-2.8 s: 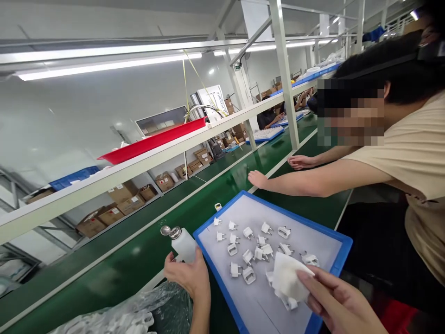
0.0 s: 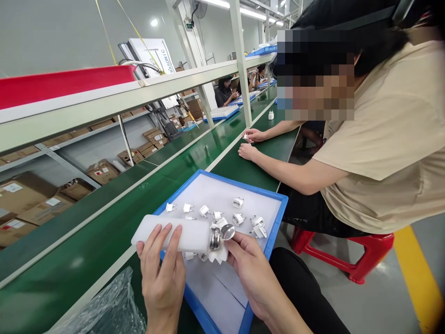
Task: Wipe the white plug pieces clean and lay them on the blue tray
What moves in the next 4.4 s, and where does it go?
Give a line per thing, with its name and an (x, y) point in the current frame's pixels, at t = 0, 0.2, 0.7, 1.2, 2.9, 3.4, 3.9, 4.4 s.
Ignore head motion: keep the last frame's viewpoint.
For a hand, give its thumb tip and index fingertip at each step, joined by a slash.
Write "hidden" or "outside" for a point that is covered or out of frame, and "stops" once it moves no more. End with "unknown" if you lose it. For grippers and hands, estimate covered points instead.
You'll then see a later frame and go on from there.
white dispenser bottle with metal lid: (177, 235) (177, 235) (178, 233) (133, 248) (119, 255) stops
white wiping cloth: (218, 252) (218, 252) (209, 239) (179, 247) (250, 262) outside outside outside
left hand: (174, 246)/(181, 228) (176, 245)/(181, 228) (177, 243)/(166, 227) (145, 249)/(125, 254) outside outside outside outside
right hand: (222, 232)/(214, 232) (222, 234)/(214, 232) (214, 228)/(207, 218) (182, 241)/(188, 229) (258, 262)/(254, 245) outside/(206, 331) outside outside

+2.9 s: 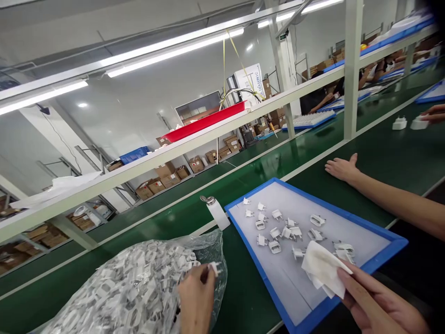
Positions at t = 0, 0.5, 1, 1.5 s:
white wiping cloth: (324, 269) (279, 312) (249, 290) (245, 311)
white plug piece: (213, 269) (237, 300) (242, 307) hidden
left hand: (208, 267)/(211, 269) (234, 298)/(225, 275) (236, 313)/(240, 298) (230, 313)/(242, 302)
right hand: (335, 270)/(332, 260) (288, 303)/(273, 287) (256, 316)/(246, 284) (255, 331)/(238, 289)

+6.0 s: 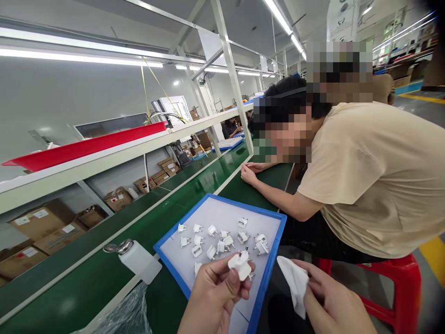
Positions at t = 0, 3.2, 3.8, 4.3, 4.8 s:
white wiping cloth: (294, 283) (235, 271) (232, 306) (192, 320) outside
left hand: (246, 262)/(250, 261) outside outside outside outside
right hand: (292, 283)/(285, 266) (233, 259)/(234, 247) (235, 290)/(245, 299) (197, 318)/(191, 314) outside

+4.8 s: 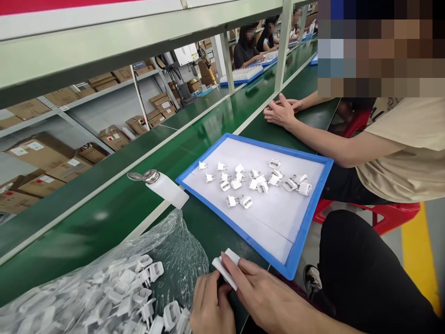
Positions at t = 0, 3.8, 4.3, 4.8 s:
white wiping cloth: (227, 266) hidden hidden (267, 229)
left hand: (214, 281)/(223, 273) (266, 159)/(258, 147) unknown
right hand: (243, 289)/(221, 254) (307, 57)/(299, 65) unknown

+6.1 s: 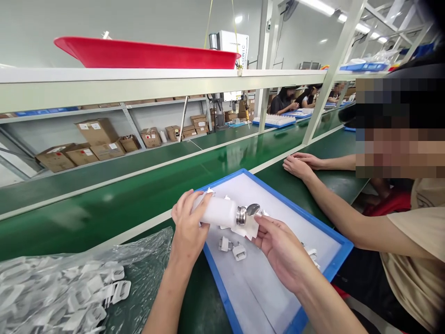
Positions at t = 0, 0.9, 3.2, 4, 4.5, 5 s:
white dispenser bottle with metal lid: (218, 212) (216, 213) (170, 210) stops
white wiping cloth: (249, 227) (237, 234) hidden hidden outside outside
left hand: (202, 215)/(212, 197) (191, 216)/(210, 196) (171, 229)/(163, 220) (173, 318)/(177, 291) outside/(190, 333) outside/(195, 326)
right hand: (251, 216)/(246, 214) (243, 222)/(242, 222) unknown

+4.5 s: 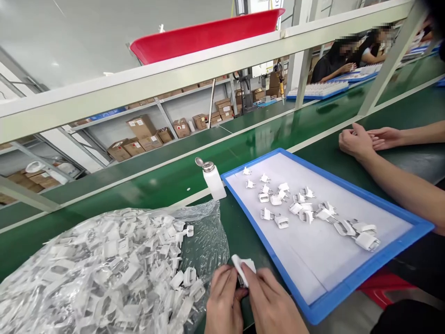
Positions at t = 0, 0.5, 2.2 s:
white wiping cloth: (243, 269) (244, 280) hidden
right hand: (255, 290)/(242, 260) (252, 306)/(242, 277) unknown

